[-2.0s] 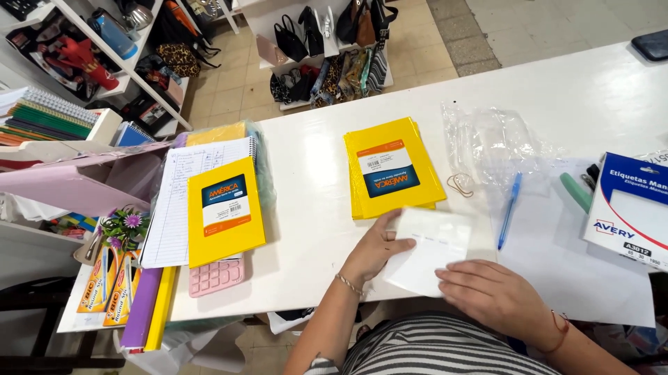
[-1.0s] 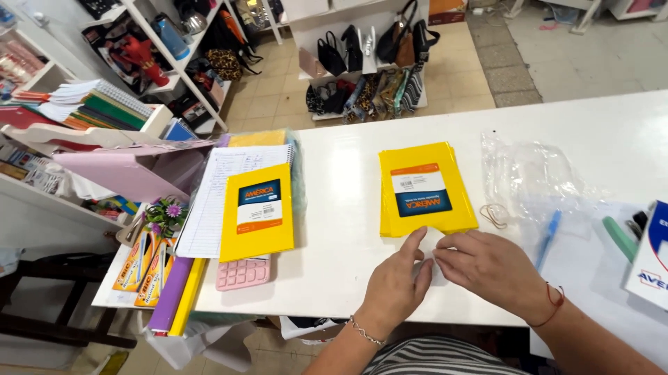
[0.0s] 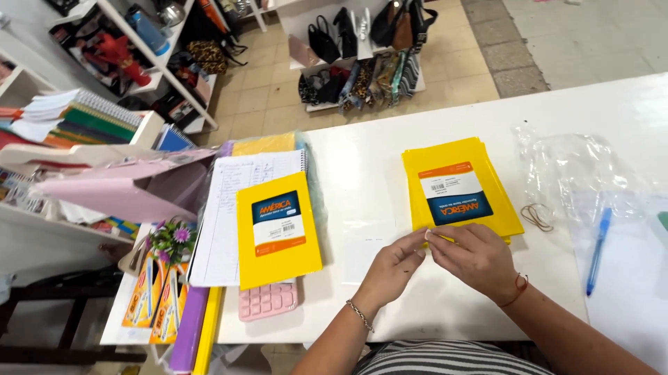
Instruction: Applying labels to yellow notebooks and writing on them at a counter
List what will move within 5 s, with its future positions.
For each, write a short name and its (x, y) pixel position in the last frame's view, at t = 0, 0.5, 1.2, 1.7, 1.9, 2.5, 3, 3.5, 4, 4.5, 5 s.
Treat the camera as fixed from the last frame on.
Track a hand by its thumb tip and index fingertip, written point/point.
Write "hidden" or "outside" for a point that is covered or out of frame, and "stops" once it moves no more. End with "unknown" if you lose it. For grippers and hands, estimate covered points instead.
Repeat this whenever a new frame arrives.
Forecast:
yellow América notebook: (461, 190) (461, 190) (460, 191) (467, 249) (467, 260) (450, 243) (451, 247) (453, 246) (449, 240) (349, 213) (410, 198)
small white sticker: (427, 234) hidden hidden hidden (493, 146) (490, 191) (458, 207) (461, 208) (452, 204) (308, 194) (363, 205)
left hand: (425, 251)/(434, 234) (421, 236)/(429, 222) (435, 247)/(416, 216) (402, 233)/(368, 202) (418, 241)/(416, 235) (416, 257)/(415, 256) (420, 260)/(418, 258) (421, 258)/(421, 258) (414, 258)/(412, 251) (374, 257)/(369, 238) (313, 262)/(311, 237)
right hand: (431, 244)/(429, 237) (467, 234)/(467, 229) (504, 221)/(532, 194) (515, 194)/(538, 167) (477, 195)/(472, 177) (501, 193)/(493, 194) (459, 203)/(466, 207) (462, 206)/(471, 205) (464, 204)/(478, 195) (401, 258)/(391, 236) (455, 189)/(452, 190)

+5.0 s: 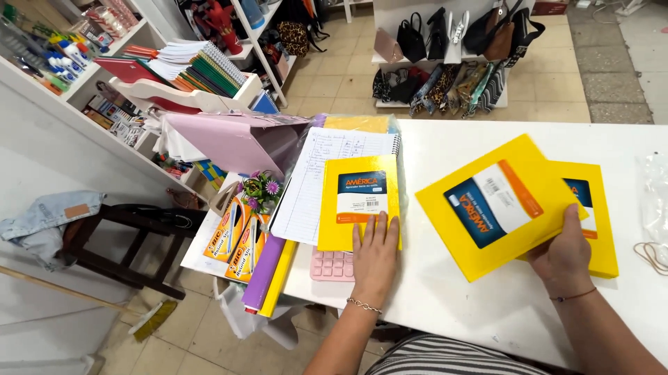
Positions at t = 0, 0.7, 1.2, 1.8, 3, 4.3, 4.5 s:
white label sheet: hidden hidden hidden (458, 251) (496, 257) (469, 249) (469, 249)
yellow América notebook: (360, 202) (366, 192) (370, 193) stops
yellow América notebook: (501, 206) (413, 201) (406, 208) hidden hidden hidden hidden
left hand: (391, 244)/(395, 219) (391, 236)/(406, 219) (399, 246)/(408, 217) (459, 266)/(456, 240) (499, 268)/(487, 269) (514, 259)/(529, 254) (523, 245)/(539, 239)
right hand: (571, 204)/(562, 205) (419, 149)/(409, 163) (418, 149)/(406, 155) (454, 264)/(468, 240) (511, 260)/(516, 266) (545, 254)/(546, 245) (563, 248)/(559, 250)

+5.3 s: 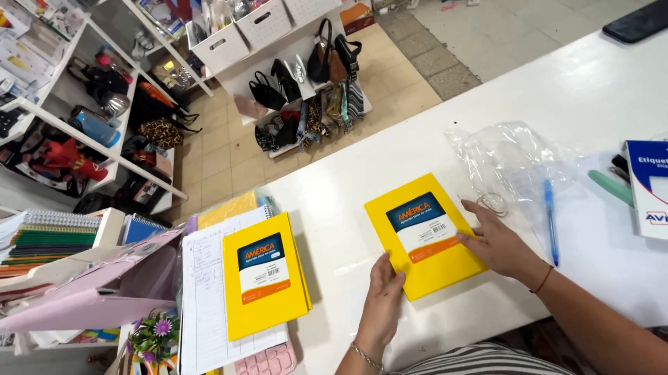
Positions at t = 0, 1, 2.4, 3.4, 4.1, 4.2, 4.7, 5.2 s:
yellow América notebook: (264, 276) (264, 276) (258, 275) (361, 259) (328, 277) (332, 279) (324, 250) (283, 273)
yellow América notebook: (426, 236) (432, 241) (365, 234) (329, 284) (315, 256) (321, 259) hidden hidden
small white sticker: hidden (428, 205) (366, 203) hidden hidden hidden hidden hidden
left hand: (400, 273)/(389, 253) (424, 287)/(398, 254) (295, 310)/(294, 277) (412, 323)/(393, 281) (325, 286)/(283, 275) (325, 288)/(280, 276) (307, 258)/(284, 258) (249, 326)/(245, 314)
right hand: (457, 232)/(461, 204) (427, 203)/(444, 190) (390, 226)/(383, 216) (379, 258)/(372, 244) (366, 280)/(352, 264) (357, 283)/(343, 269) (349, 275)/(360, 248) (312, 277)/(312, 266)

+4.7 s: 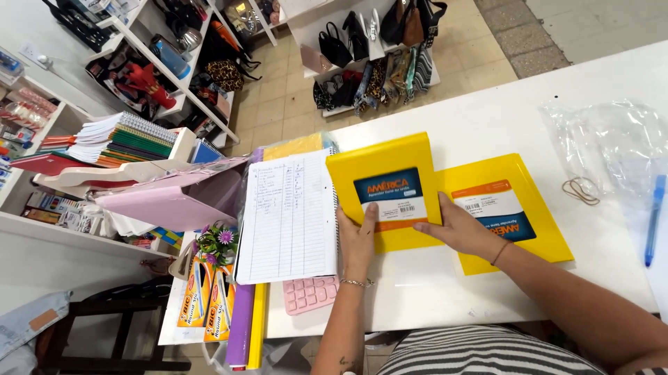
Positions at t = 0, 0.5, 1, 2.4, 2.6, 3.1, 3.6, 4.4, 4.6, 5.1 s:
white label sheet: (420, 262) (420, 262) (420, 262) (450, 240) (451, 243) (443, 239) (440, 241) (412, 252) stops
yellow América notebook: (387, 196) (343, 209) (313, 218) stops
small white sticker: hidden hidden hidden hidden hidden hidden hidden (463, 234) (470, 237) (478, 228)
left hand: (374, 197)/(346, 195) (307, 247)/(301, 238) (281, 238)/(262, 235) (454, 247)/(437, 225) (456, 249)/(440, 218) (445, 245)/(428, 220) (442, 247)/(430, 221) (455, 251)/(460, 233) (461, 251)/(471, 235) (476, 252)/(481, 229)
right hand: (411, 222)/(424, 202) (375, 216)/(372, 209) (422, 240)/(422, 216) (468, 244)/(465, 235) (464, 243)/(465, 237) (456, 239)/(459, 234) (456, 235)/(461, 239) (470, 236)/(465, 228) (477, 237)/(474, 231) (488, 233)/(486, 227)

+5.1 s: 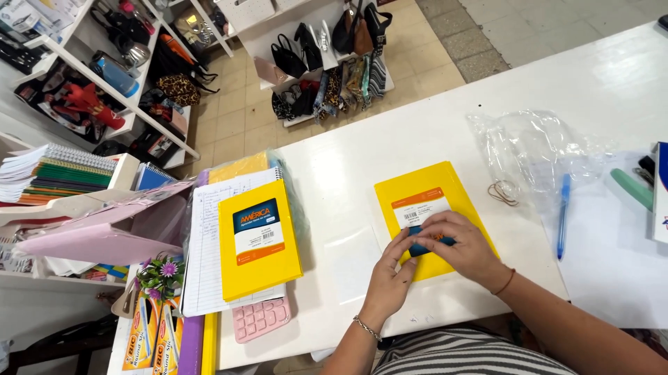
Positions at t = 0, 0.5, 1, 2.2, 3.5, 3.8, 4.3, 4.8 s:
yellow América notebook: (435, 221) (429, 224) (423, 252) (407, 238) (398, 241) (385, 232) (369, 228) (367, 225)
small white sticker: (413, 237) (442, 199) (473, 158) (417, 203) (406, 202) (385, 192) (378, 191) (377, 188)
left hand: (413, 261)/(417, 238) (396, 245)/(367, 225) (388, 247)/(389, 230) (375, 245)/(372, 228) (365, 252)/(367, 237) (323, 251)/(335, 237) (289, 284)/(285, 253) (303, 277)/(287, 250)
right hand: (422, 242)/(420, 236) (458, 226)/(474, 189) (448, 204)/(466, 172) (419, 205)/(419, 199) (418, 193)/(427, 169) (406, 216)/(401, 214) (389, 215)/(397, 205) (389, 213)/(405, 203)

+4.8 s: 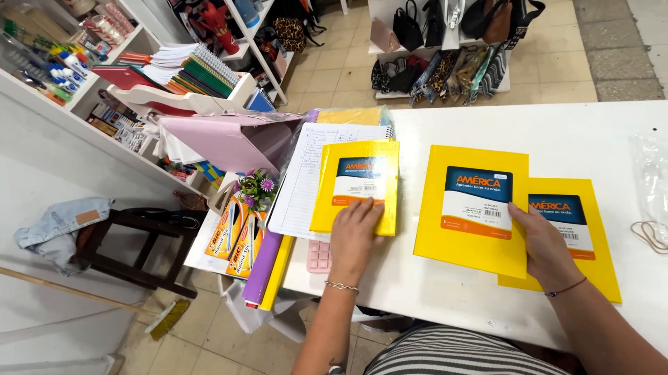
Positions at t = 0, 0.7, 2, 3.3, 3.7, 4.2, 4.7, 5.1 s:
yellow América notebook: (355, 187) (356, 186) (355, 181) (356, 193) (356, 193) (356, 191) (361, 183) (437, 188)
yellow América notebook: (474, 210) (470, 213) (475, 212) (458, 228) (454, 206) (437, 199) (482, 173) (499, 186)
small white sticker: (500, 176) (492, 179) (499, 178) (479, 258) (448, 236) (421, 227) (452, 194) hidden
left hand: (385, 237)/(381, 206) (379, 233)/(389, 204) (386, 213)/(387, 197) (380, 207)/(386, 197) (336, 203)/(317, 198) (342, 202)/(315, 207) (334, 186)/(330, 190) (405, 202)/(391, 198)
right hand: (508, 206)/(523, 202) (505, 204)/(505, 202) (512, 203)/(504, 198) (573, 201)/(527, 202) (512, 223)/(499, 209) (480, 215)/(477, 211) (519, 203)/(514, 198) (516, 222)/(496, 208)

